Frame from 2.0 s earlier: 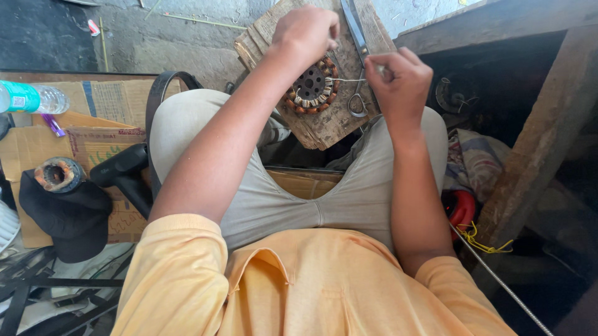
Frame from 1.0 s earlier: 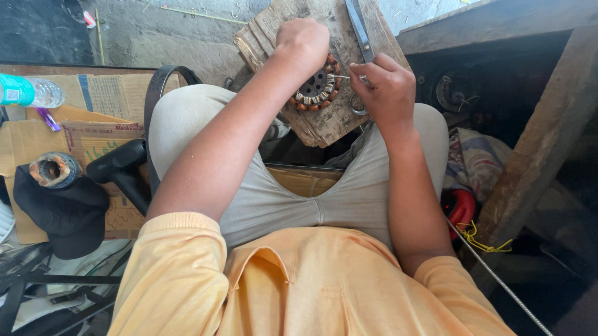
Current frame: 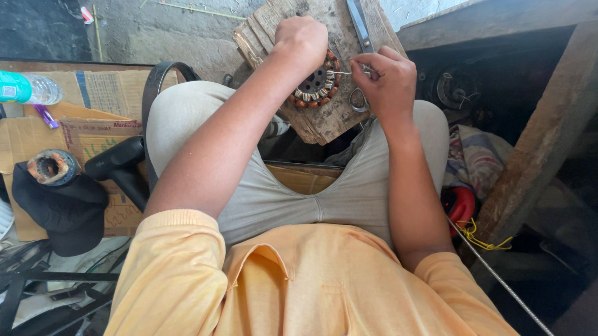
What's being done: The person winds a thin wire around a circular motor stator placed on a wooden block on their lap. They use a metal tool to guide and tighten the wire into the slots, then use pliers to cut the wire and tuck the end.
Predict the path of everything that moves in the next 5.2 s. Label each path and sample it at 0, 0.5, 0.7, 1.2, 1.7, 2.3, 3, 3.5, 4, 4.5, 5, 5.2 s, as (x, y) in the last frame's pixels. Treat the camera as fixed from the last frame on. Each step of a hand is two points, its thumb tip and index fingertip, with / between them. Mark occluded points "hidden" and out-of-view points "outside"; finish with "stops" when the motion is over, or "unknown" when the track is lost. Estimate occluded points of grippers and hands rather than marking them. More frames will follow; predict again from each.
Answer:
white binding string: (344, 73) (339, 70) (339, 70) (323, 76) (315, 98) (371, 71) (367, 84) (363, 75) (349, 73) (353, 79) (338, 69) (338, 69)
thin copper wire needle: hidden hidden hidden (296, 91) (305, 108) hidden hidden hidden hidden hidden hidden hidden
left hand: (309, 50)/(310, 47) (319, 59)/(315, 55) (320, 60)/(316, 56) (280, 104)/(283, 102) (280, 125)/(281, 117) (360, 19)/(354, 23) (345, 32)/(339, 31) unknown
right hand: (354, 65)/(357, 58) (342, 64)/(346, 57) (341, 67)/(345, 53) (352, 69)/(342, 50) (330, 74)/(327, 57) (395, 41)/(405, 35) (386, 37)/(386, 34) (386, 43)/(388, 35) (364, 59)/(365, 52) (356, 51)/(360, 43) (338, 59)/(343, 50) (337, 60)/(341, 50)

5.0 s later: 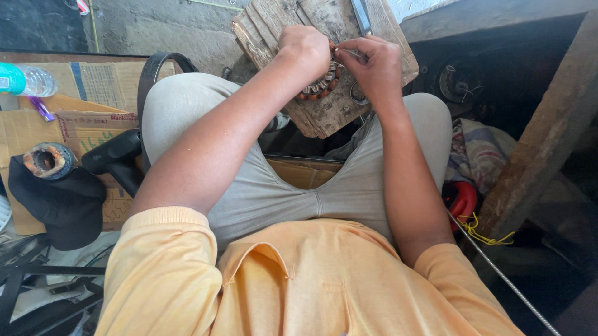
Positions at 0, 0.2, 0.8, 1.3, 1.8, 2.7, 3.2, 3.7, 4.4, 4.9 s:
white binding string: (338, 63) (338, 64) (337, 55) (334, 80) (352, 76) (367, 63) (358, 61) (353, 64) (340, 66) (341, 67)
thin copper wire needle: hidden hidden (310, 74) (314, 98) (331, 82) (367, 18) (370, 21) hidden hidden hidden
left hand: (315, 58)/(311, 56) (314, 59)/(309, 56) (290, 96)/(288, 83) (288, 115)/(285, 106) (314, 89)/(307, 81) (328, 49)/(332, 44) (321, 51)/(328, 55) (318, 49)/(325, 51) (305, 59)/(305, 47) (300, 58)/(301, 49)
right hand: (339, 54)/(343, 44) (337, 54)/(342, 45) (356, 42)/(349, 41) (334, 60)/(333, 47) (339, 79)/(335, 66) (394, 24)/(399, 32) (384, 29)/(388, 34) (374, 46)/(382, 46) (352, 62)/(360, 60) (352, 53)/(363, 55)

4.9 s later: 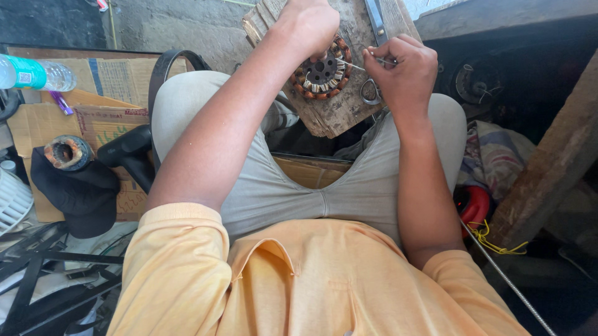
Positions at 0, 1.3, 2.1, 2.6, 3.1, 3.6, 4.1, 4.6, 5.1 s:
white binding string: (353, 65) (349, 66) (335, 56) (324, 60) (321, 57) (371, 62) (370, 60) (367, 64) (362, 64)
thin copper wire needle: hidden hidden (298, 68) (290, 63) (281, 51) (377, 28) hidden hidden hidden
left hand: (312, 56)/(313, 46) (315, 60)/(309, 52) (283, 78)/(275, 75) (267, 74)/(267, 74) (261, 66)/(260, 60) (355, 27)/(345, 39) unknown
right hand: (365, 51)/(377, 53) (360, 58)/(368, 54) (362, 50)/(355, 36) (344, 57)/(346, 48) (345, 55)/(343, 45) (385, 41)/(390, 32) (390, 28)/(397, 25) (383, 48)/(388, 43) (379, 55)/(381, 52)

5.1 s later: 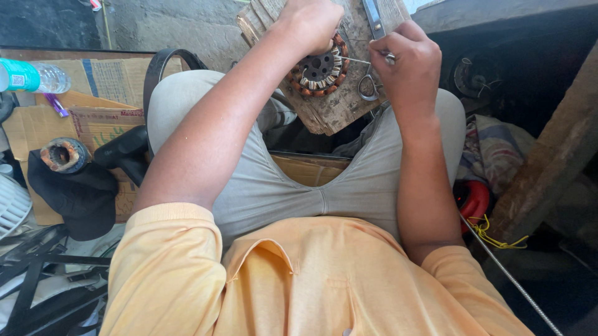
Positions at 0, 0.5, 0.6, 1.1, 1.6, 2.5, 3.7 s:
white binding string: (357, 61) (355, 60) (355, 60) (352, 61) (346, 58) (311, 48) (294, 45)
thin copper wire needle: hidden hidden hidden hidden hidden (271, 44) (239, 37)
left hand: (321, 38)/(326, 30) (323, 40)/(328, 30) (323, 38)/(329, 30) (319, 33)/(326, 25) (326, 38)/(327, 38) (246, 38)/(245, 36) (212, 31)/(216, 29)
right hand: (374, 52)/(376, 48) (370, 52)/(374, 46) (371, 52)/(374, 46) (364, 54)/(366, 46) (348, 48)/(353, 41) (345, 47)/(337, 37) (341, 49)/(344, 43)

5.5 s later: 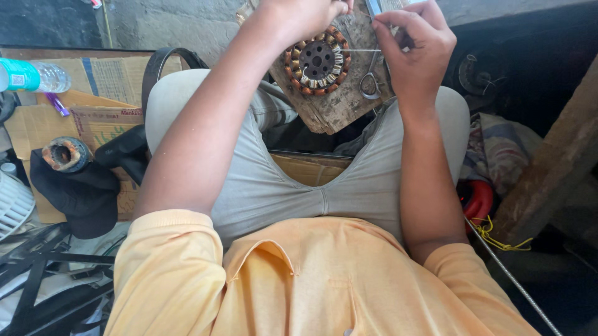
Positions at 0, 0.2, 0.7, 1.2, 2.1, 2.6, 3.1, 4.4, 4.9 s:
white binding string: (363, 50) (360, 52) (352, 54) (349, 54) (346, 51) (350, 45) (347, 43) (312, 30) (305, 25)
thin copper wire needle: hidden hidden hidden hidden hidden hidden hidden (277, 12) (266, 7)
left hand: (350, 9)/(347, 8) (342, 13)/(337, 9) (323, 40)/(314, 23) (316, 27)/(317, 22) (307, 28)/(300, 21) (322, 61)/(321, 52) (318, 52)/(320, 47) (259, 39)/(247, 45) (254, 27)/(247, 32)
right hand: (379, 24)/(383, 16) (376, 35)/(378, 27) (367, 49)/(370, 43) (358, 48)/(359, 37) (356, 33)/(345, 28) (353, 45)/(345, 27) (347, 49)/(346, 27) (341, 42)/(343, 36) (336, 42)/(341, 37)

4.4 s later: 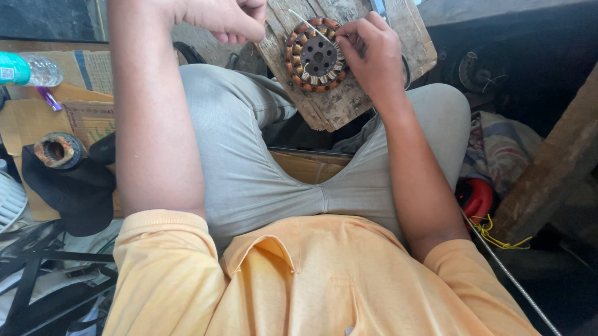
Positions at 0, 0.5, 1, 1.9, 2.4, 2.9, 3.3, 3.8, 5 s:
white binding string: (312, 27) (305, 22) (304, 31) (358, 41) (354, 47) (354, 48) (354, 49) stops
thin copper wire needle: (277, 8) (265, 3) (265, 14) hidden hidden hidden hidden hidden hidden
left hand: (258, 36)/(246, 41) (253, 24)/(246, 29) (240, 19)/(230, 24) unknown
right hand: (341, 39)/(343, 33) (336, 39)/(341, 35) (331, 46)/(323, 28) (384, 5)/outside (363, 16)/(367, 11) (363, 14)/(368, 9) (367, 10)/(365, 13) (362, 15)/(363, 14) (351, 26)/(355, 21)

